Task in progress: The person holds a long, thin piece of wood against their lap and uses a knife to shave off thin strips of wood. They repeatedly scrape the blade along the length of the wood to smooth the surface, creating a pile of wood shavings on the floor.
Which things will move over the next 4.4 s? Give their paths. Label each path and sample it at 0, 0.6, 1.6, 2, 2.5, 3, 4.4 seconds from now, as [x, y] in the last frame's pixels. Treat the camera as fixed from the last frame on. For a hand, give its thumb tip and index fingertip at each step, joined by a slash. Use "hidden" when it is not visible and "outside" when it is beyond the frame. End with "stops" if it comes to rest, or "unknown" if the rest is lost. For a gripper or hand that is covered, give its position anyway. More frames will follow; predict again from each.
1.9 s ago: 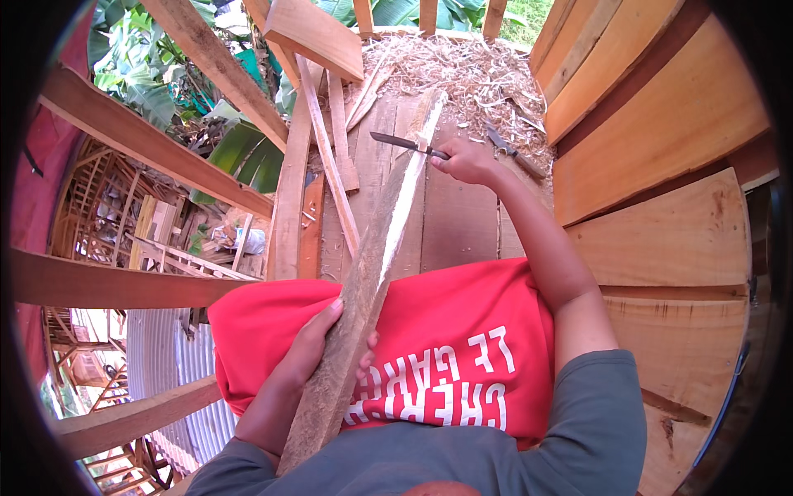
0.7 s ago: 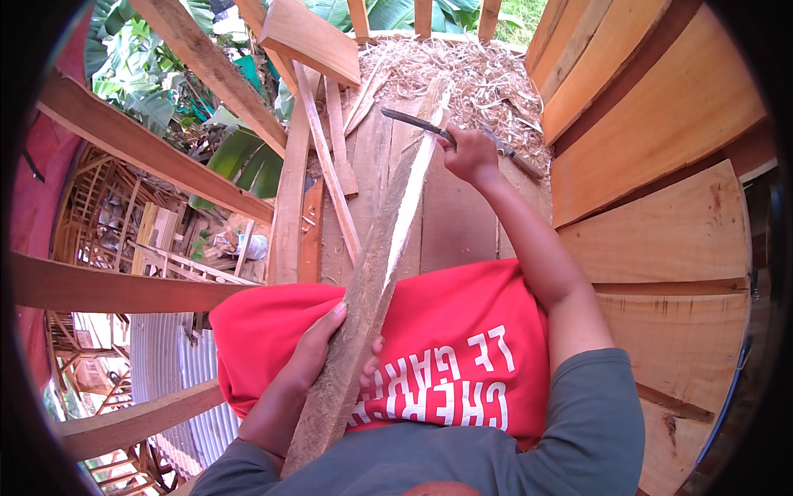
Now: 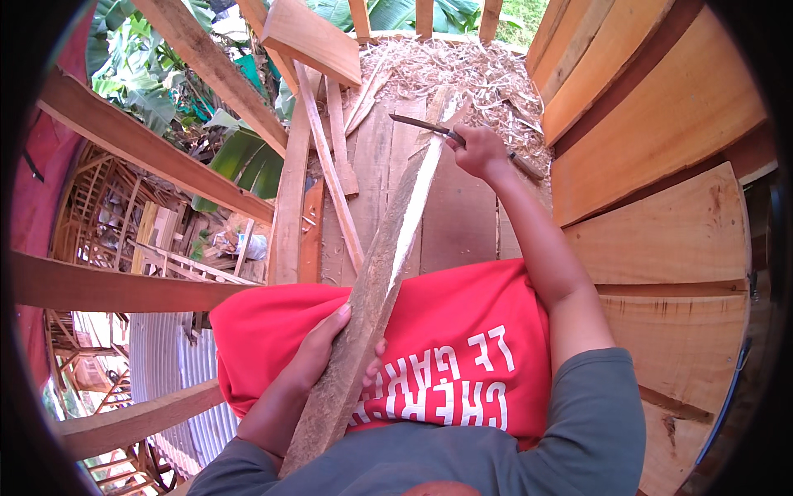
long-bladed carving knife: [440, 130] [446, 124] [446, 118] [452, 132] [448, 123] [454, 137] [452, 133]
right hand: [453, 141]/[459, 142] [451, 135]/[461, 131] [437, 128]/[461, 151] [446, 122]/[470, 148] [444, 129]/[464, 148] [455, 131]/[476, 156] [456, 122]/[479, 154]

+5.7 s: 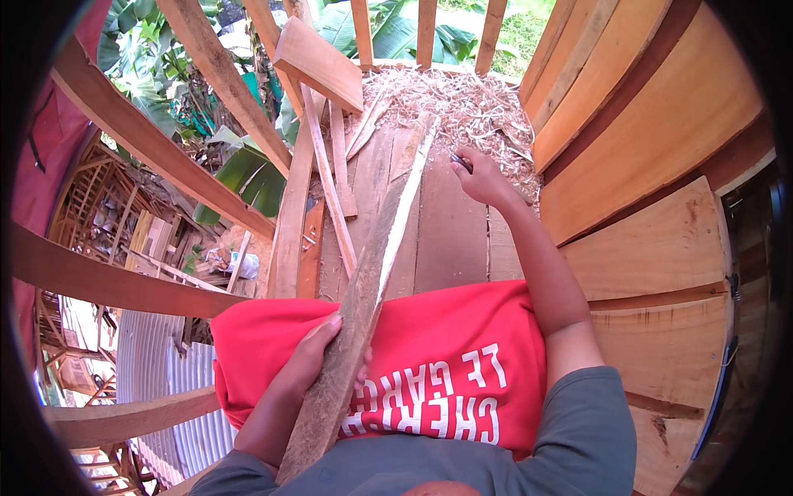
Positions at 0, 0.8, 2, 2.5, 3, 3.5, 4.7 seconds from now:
long-bladed carving knife: [458, 160] [399, 229] [388, 232] [377, 244] [375, 247] [389, 230] [404, 211]
right hand: [455, 164]/[458, 160] [413, 215]/[427, 234] [410, 206]/[422, 226] [396, 225]/[409, 241] [402, 211]/[416, 231] [409, 210]/[423, 226] [420, 195]/[427, 213]

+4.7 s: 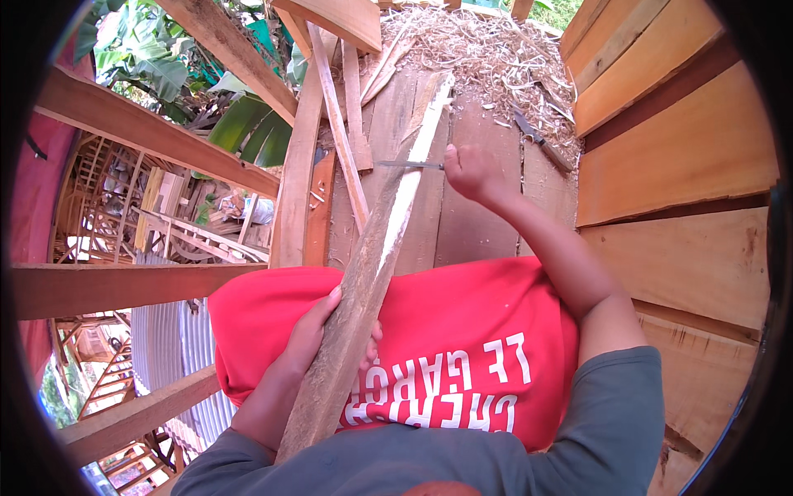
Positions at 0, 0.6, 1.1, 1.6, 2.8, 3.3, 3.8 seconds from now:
long rough wooden slat: [370, 254] [369, 248] [367, 240] [370, 256] [432, 390] [389, 275] [388, 258]
long-bladed carving knife: [430, 165] [472, 114] [481, 213] [490, 220] [523, 125] [497, 120] [430, 183]
left hand: [333, 291]/[376, 303] [329, 285]/[373, 297] [326, 278]/[372, 292] [336, 274]/[378, 289] [384, 406]/[427, 426] [356, 290]/[391, 309] [368, 276]/[381, 299]
right hand: [450, 148]/[456, 168] [487, 114]/[489, 133] [496, 212]/[499, 203] [497, 221]/[491, 209] [521, 150]/[538, 138] [504, 137]/[501, 151] [448, 170]/[462, 193]

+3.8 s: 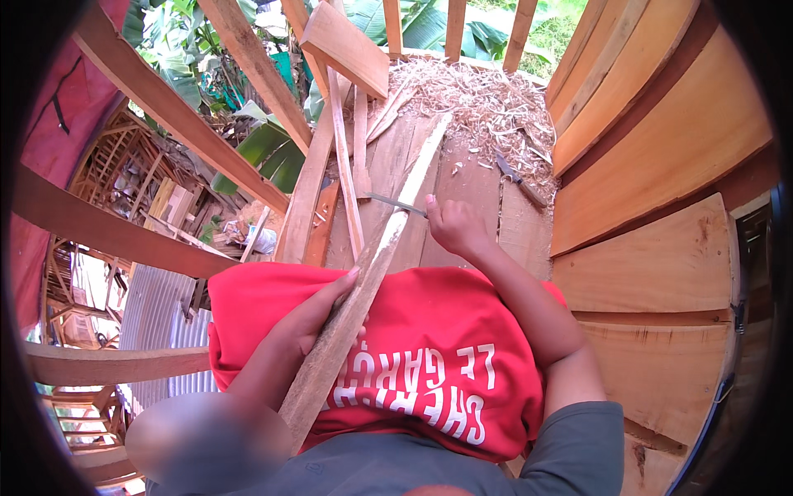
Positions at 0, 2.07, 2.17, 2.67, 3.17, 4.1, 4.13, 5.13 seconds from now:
long rough wooden slat: [374, 264] [377, 279] [377, 279] [378, 278] [384, 259] [350, 256] [352, 259] [363, 267]
long-bladed carving knife: [415, 211] [408, 218] [408, 217] [411, 218] [416, 203] [449, 215] stops
right hand: [429, 200]/[442, 221] [401, 236]/[410, 252] [401, 236]/[409, 252] [405, 234]/[413, 253] [402, 220]/[416, 238] [457, 230]/[465, 229] [458, 230]/[466, 228] [457, 222]/[461, 211]

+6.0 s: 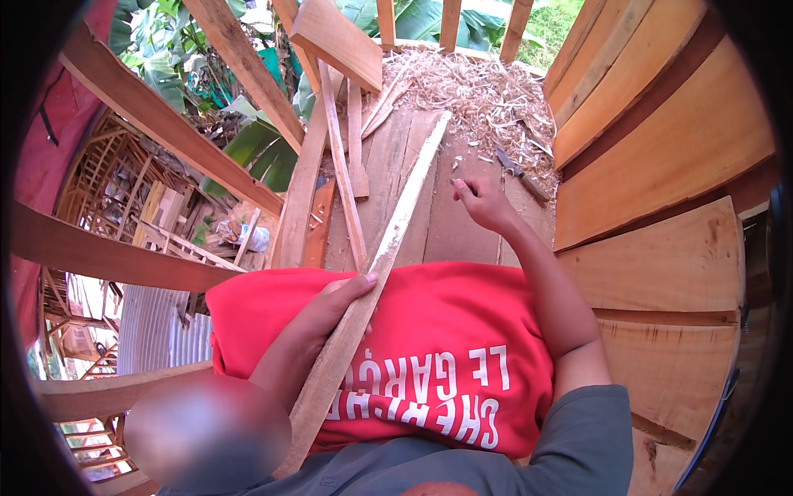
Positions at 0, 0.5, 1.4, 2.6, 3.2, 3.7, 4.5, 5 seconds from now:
long-bladed carving knife: [457, 185] [418, 209] [391, 236] [402, 204] [417, 202] [413, 191] [410, 184] [422, 182]
left hand: [371, 273]/[377, 295] [372, 271]/[377, 296] [372, 263]/[379, 288] [367, 265]/[377, 286] [367, 271]/[382, 290] [352, 258]/[381, 282] [351, 267]/[380, 292] [353, 276]/[380, 303]
right hand: [456, 185]/[458, 197] [434, 201]/[445, 226] [429, 209]/[442, 233] [430, 187]/[443, 211] [444, 181]/[452, 205] [432, 184]/[438, 210] [441, 167]/[447, 189] [457, 159]/[461, 180]

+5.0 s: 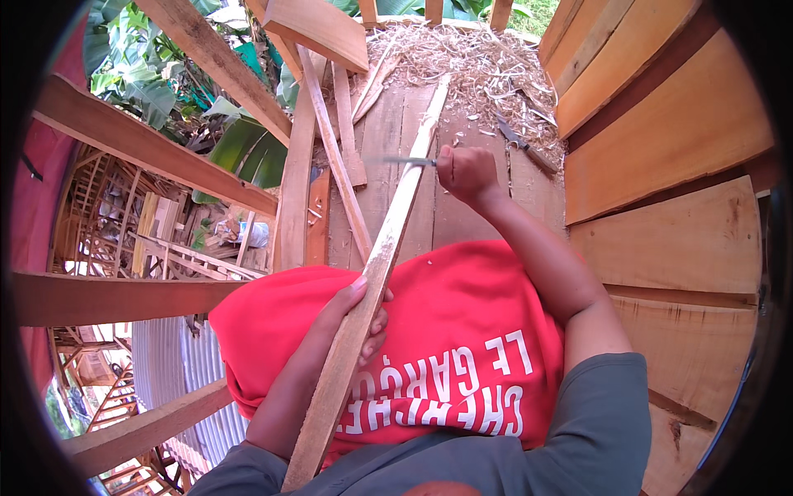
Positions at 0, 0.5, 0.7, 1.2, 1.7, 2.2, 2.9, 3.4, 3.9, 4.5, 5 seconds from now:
long rough wooden slat: [379, 262] [398, 266] [402, 265] [405, 272] [412, 275] [395, 267] [364, 259] [378, 262] [390, 263] [390, 263] [399, 265]
long-bladed carving knife: [424, 162] [447, 143] [494, 120] [475, 127] [494, 129] [454, 156] [389, 194] [411, 182] [436, 136] [427, 158] [460, 123]
left hand: [362, 278]/[394, 301] [376, 294]/[401, 316] [377, 296]/[403, 317] [379, 299]/[397, 320] [390, 311]/[399, 320] [370, 298]/[386, 313] [349, 285]/[368, 305] [354, 286]/[379, 304] [363, 288]/[384, 308] [365, 298]/[387, 315] [376, 307]/[393, 323]
right hand: [459, 135]/[464, 156] [474, 126]/[480, 146] [500, 120]/[501, 141] [481, 121]/[485, 142] [492, 125]/[497, 146] [465, 142]/[475, 164] [422, 165]/[437, 189] [434, 154]/[446, 177] [444, 140]/[452, 161] [458, 130]/[464, 148] [485, 116]/[488, 137]

